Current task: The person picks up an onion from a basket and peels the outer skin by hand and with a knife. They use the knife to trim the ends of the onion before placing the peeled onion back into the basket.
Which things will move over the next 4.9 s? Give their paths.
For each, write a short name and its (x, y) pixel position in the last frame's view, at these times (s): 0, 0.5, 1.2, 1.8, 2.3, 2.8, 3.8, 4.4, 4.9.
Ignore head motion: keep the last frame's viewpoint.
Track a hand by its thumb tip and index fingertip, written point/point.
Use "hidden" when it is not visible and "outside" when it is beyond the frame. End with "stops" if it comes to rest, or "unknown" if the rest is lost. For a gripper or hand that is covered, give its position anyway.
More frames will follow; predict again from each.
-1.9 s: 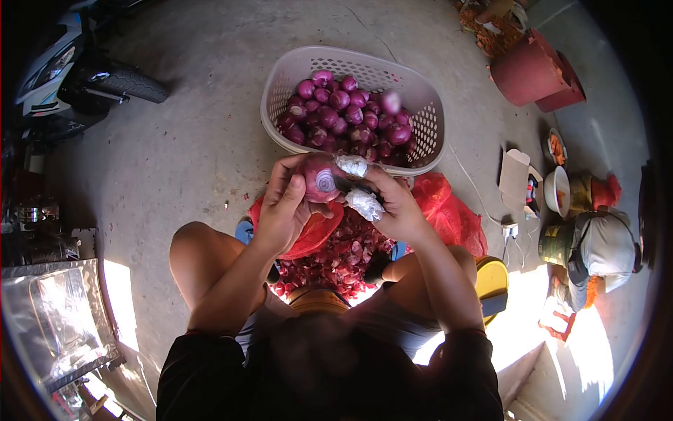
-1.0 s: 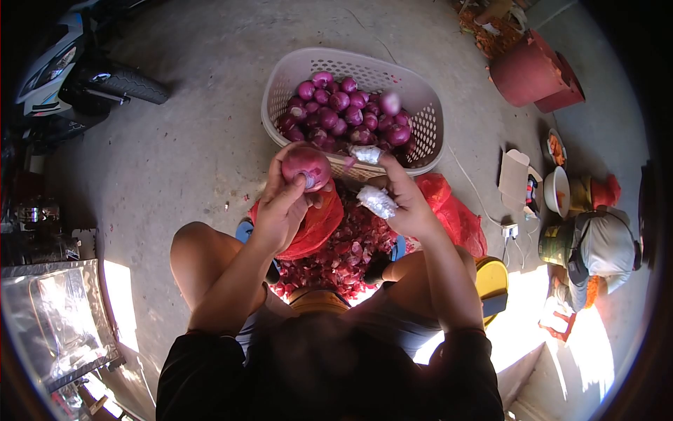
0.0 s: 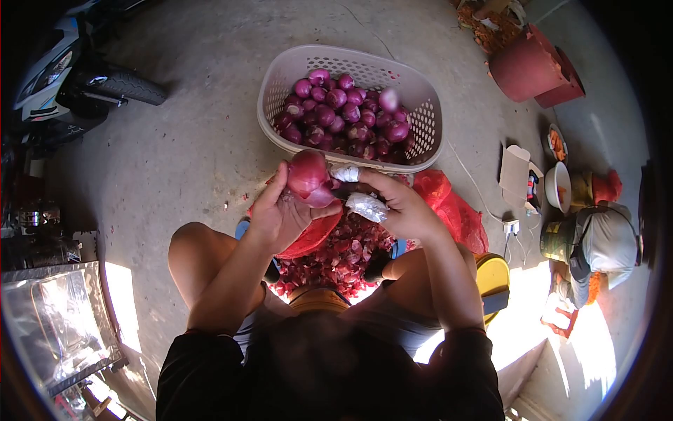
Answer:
red onion: (309, 175) (292, 166) (316, 170) (315, 171) (312, 171) (300, 164) (316, 176) (310, 172) (303, 169)
small dark-handled knife: (354, 189) (362, 192) (356, 184) (356, 187) (350, 180) (362, 172) (360, 192) (351, 187) (352, 185)
left hand: (278, 162)/(320, 159) (263, 156)/(302, 147) (314, 182)/(307, 139) (320, 186)/(303, 141) (318, 184)/(302, 141) (293, 176)/(285, 137) (305, 182)/(309, 146) (312, 185)/(301, 145) (314, 191)/(285, 149)
right hand: (356, 209)/(342, 173) (368, 201)/(362, 174) (366, 205)/(357, 166) (364, 205)/(359, 160) (358, 200)/(346, 172) (370, 193)/(373, 144) (372, 214)/(355, 180) (359, 206)/(348, 176) (347, 208)/(347, 167)

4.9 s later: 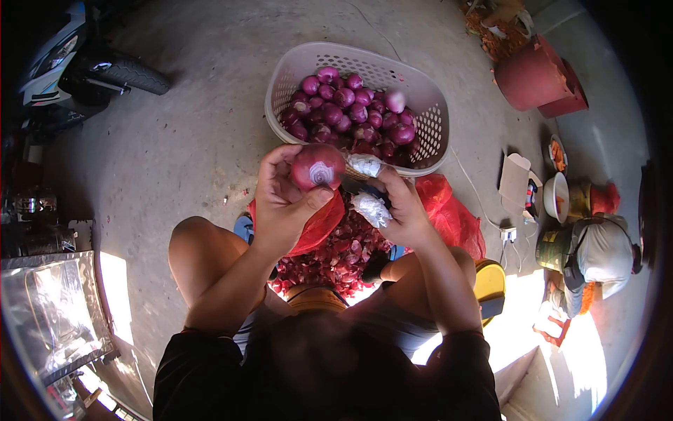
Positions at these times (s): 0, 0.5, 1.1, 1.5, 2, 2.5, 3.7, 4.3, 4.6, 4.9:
red onion: (318, 168) (323, 171) (326, 173) (328, 174) (330, 174) (328, 177) stops
small dark-handled knife: (364, 187) (363, 185) (375, 169) (367, 185) (375, 172) (371, 187) (371, 182) (366, 186) (364, 183) (362, 180)
left hand: (328, 191)/(300, 146) (334, 195)/(311, 148) (329, 193)/(315, 143) (330, 193)/(316, 145) (329, 195)/(316, 146) (325, 188)/(319, 142) (312, 180)/(315, 142) (319, 184)/(318, 142) unknown
right hand: (357, 209)/(360, 169) (358, 207)/(364, 166) (370, 187)/(374, 156) (362, 204)/(364, 166) (368, 189)/(374, 159) (368, 205)/(365, 170) (363, 199)/(361, 166) (361, 204)/(358, 170) (357, 202)/(357, 170) (356, 193)/(356, 163)

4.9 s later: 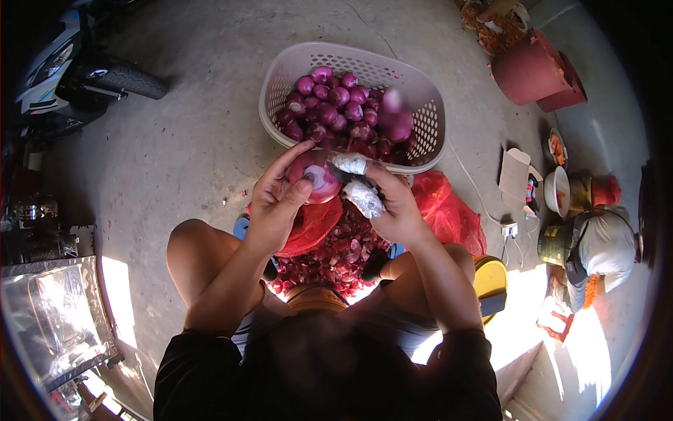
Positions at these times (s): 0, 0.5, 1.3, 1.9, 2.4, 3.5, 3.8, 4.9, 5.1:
left hand: (310, 183)/(310, 143) (312, 186)/(312, 144) (314, 189)/(309, 147) (309, 183)/(308, 144) (314, 186)/(312, 147) (310, 189)/(308, 144) (311, 191)/(310, 144) (300, 188)/(312, 152) (293, 182)/(317, 153)
right hand: (348, 192)/(346, 162) (355, 208)/(350, 167) (356, 190)/(353, 160) (357, 203)/(352, 166) (356, 208)/(353, 167) (357, 197)/(363, 153) (353, 208)/(354, 162) (352, 208)/(349, 169) (353, 207)/(350, 170)

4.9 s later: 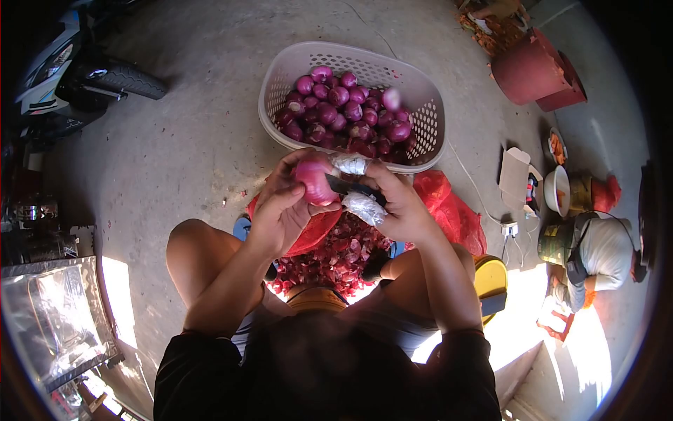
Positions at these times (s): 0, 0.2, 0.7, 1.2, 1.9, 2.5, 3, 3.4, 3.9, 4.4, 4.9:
small dark-handled knife: (354, 188) (355, 186) (355, 190) (354, 187) (346, 181) (345, 193) (342, 188) (349, 183) (350, 184) (345, 194) (341, 193)
left hand: (299, 187)/(311, 151) (292, 181)/(316, 152) (295, 181)/(317, 153) (293, 177)/(318, 153) (279, 172)/(314, 152) (282, 175)/(311, 152) (285, 178)/(313, 150) (282, 175)/(314, 150) (284, 170)/(313, 149) (289, 173)/(311, 148) (295, 175)/(307, 150)
right hand: (352, 207)/(348, 167) (352, 205)/(349, 168) (352, 212)/(347, 171) (353, 208)/(348, 175) (342, 199)/(336, 166) (347, 214)/(349, 163) (338, 210)/(338, 176) (341, 207)/(342, 171) (346, 207)/(347, 169) (347, 212)/(342, 175) (350, 214)/(341, 179)

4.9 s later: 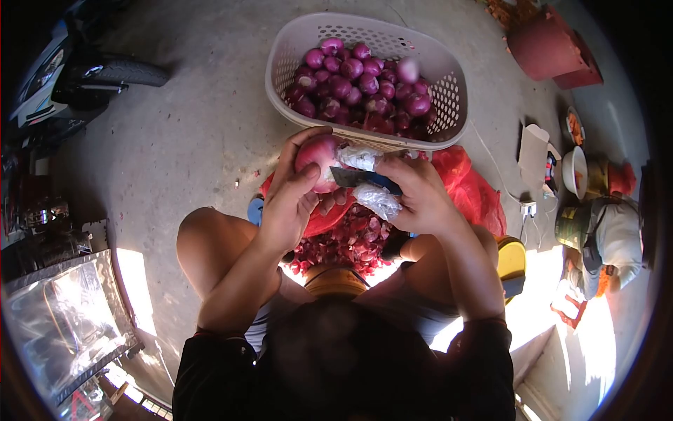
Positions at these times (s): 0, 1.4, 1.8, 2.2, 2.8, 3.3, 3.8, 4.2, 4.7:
red onion: (321, 162) (319, 161) (322, 165) (325, 166) (325, 171) (321, 170) (329, 177) (325, 175) (323, 170)
small dark-handled knife: (363, 178) (364, 175) (367, 178) (367, 179) (375, 159) (371, 179) (373, 186) (363, 179) (373, 172)
left hand: (310, 161)/(322, 130) (311, 165)/(315, 127) (309, 164)/(322, 132) (312, 165)/(326, 133) (314, 175)/(322, 133) (317, 169)/(320, 134) (318, 163)/(329, 144) (315, 165)/(319, 142) (325, 169)/(318, 137)
right hand: (373, 201)/(363, 163) (366, 199)/(358, 155) (370, 197)/(364, 157) (376, 199)/(363, 161) (376, 172)/(373, 139) (380, 203)/(367, 168) (392, 206)/(368, 171) (375, 199)/(361, 169) (375, 194)/(365, 151)

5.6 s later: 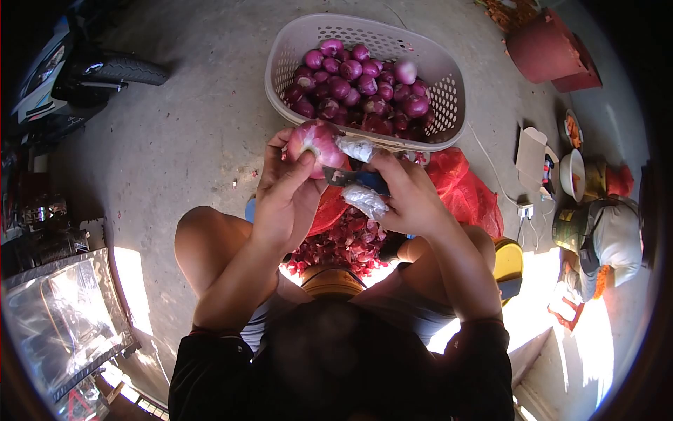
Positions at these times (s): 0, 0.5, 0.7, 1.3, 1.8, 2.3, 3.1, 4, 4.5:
red onion: (317, 148) (315, 147) (320, 150) (335, 166) (329, 161) stops
small dark-handled knife: (355, 179) (365, 175) (371, 175) (377, 192) (384, 186) (380, 180) (380, 180) (373, 177) (375, 176)
left hand: (304, 154)/(300, 124) (317, 161)/(297, 123) (295, 150)/(308, 128) (299, 148)/(346, 147) (299, 150)/(339, 149) (292, 146)/(338, 146) (289, 146)/(340, 146) (286, 147)/(334, 142) (286, 147)/(334, 142)
right hand: (362, 201)/(359, 153) (372, 192)/(367, 141) (375, 195)/(363, 146) (383, 212)/(358, 156) (384, 206)/(369, 156) (378, 205)/(362, 164) (376, 204)/(361, 162) (379, 202)/(370, 165) (377, 201)/(368, 166)

